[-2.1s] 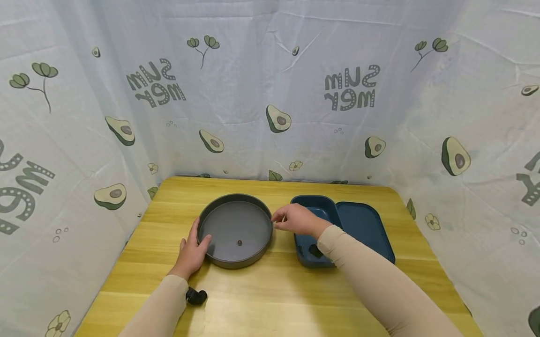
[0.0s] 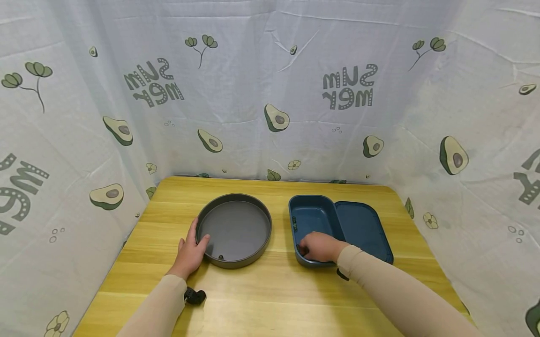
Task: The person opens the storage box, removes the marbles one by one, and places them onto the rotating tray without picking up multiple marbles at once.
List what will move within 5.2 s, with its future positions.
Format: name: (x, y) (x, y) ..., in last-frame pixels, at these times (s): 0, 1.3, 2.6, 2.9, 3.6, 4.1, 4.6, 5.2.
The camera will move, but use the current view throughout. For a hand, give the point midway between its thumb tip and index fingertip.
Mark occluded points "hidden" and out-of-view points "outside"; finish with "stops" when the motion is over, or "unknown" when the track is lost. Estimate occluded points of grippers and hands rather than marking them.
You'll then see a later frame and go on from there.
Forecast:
green glass marble: hidden hidden (307, 241) (303, 233) (290, 222) (278, 220) (272, 219) (267, 219)
right hand: (314, 261) (314, 260) (313, 241) (309, 236) (295, 227) (286, 224) (278, 224) (273, 225)

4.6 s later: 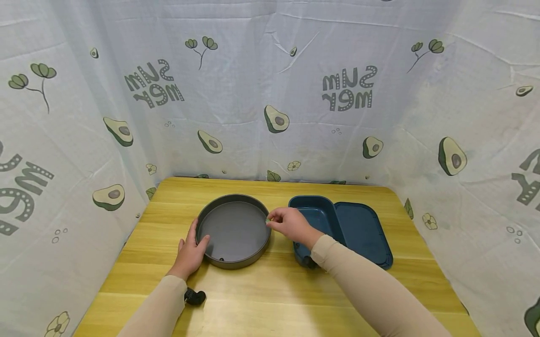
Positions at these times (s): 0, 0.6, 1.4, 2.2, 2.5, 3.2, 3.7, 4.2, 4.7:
green glass marble: (268, 222) (263, 222) (226, 259) stops
right hand: (277, 226) (272, 227) (274, 226) (305, 231) (315, 243) (316, 260) stops

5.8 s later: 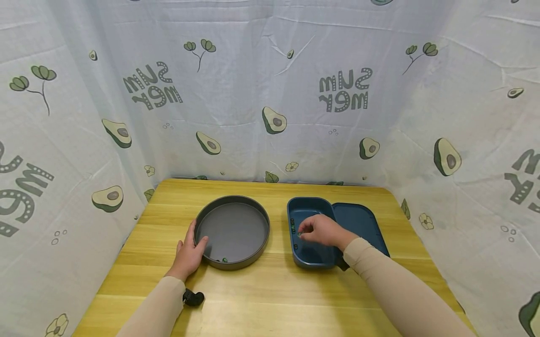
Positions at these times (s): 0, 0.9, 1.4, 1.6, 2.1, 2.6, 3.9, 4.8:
green glass marble: (300, 235) (287, 225) (278, 222) (272, 222) (266, 223) (262, 223) (242, 248) (242, 248)
right hand: (310, 239) (297, 229) (287, 226) (282, 225) (275, 227) (270, 227) (266, 227) (310, 247)

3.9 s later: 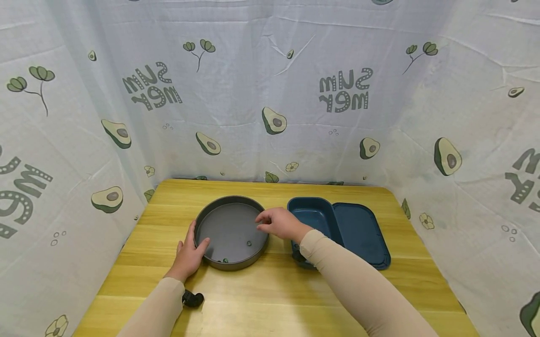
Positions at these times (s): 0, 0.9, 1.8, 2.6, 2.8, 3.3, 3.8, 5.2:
right hand: (266, 227) (310, 247) (316, 259) (313, 255) (312, 256) (310, 255) (311, 255) (309, 246)

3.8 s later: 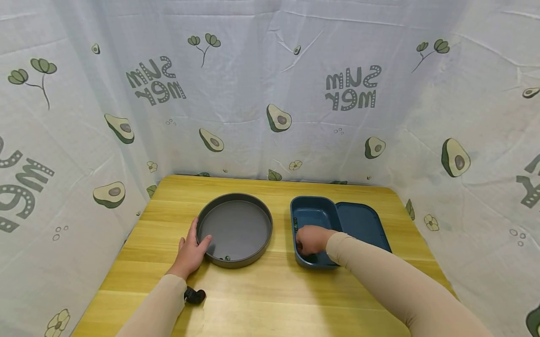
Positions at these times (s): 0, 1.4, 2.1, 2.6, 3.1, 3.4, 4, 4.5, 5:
dark glass marble: hidden (300, 242) (295, 228) (281, 223) (265, 223) (259, 223) (245, 250) (245, 250) hidden
right hand: (314, 255) (312, 245) (306, 230) (292, 226) (275, 226) (269, 227) (275, 221) (309, 232) (313, 246)

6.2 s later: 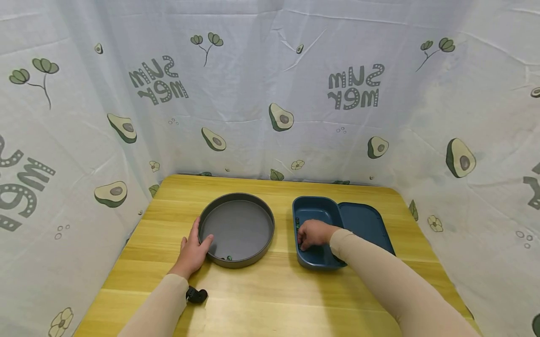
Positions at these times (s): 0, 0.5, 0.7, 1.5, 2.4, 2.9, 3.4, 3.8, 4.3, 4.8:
dark glass marble: (300, 245) (300, 245) (300, 245) (300, 245) (302, 227) (285, 215) (261, 217) (255, 218) (234, 248) (234, 248)
right hand: (311, 251) (311, 251) (311, 251) (311, 251) (311, 231) (294, 219) (270, 223) (265, 224) (267, 219) (281, 209)

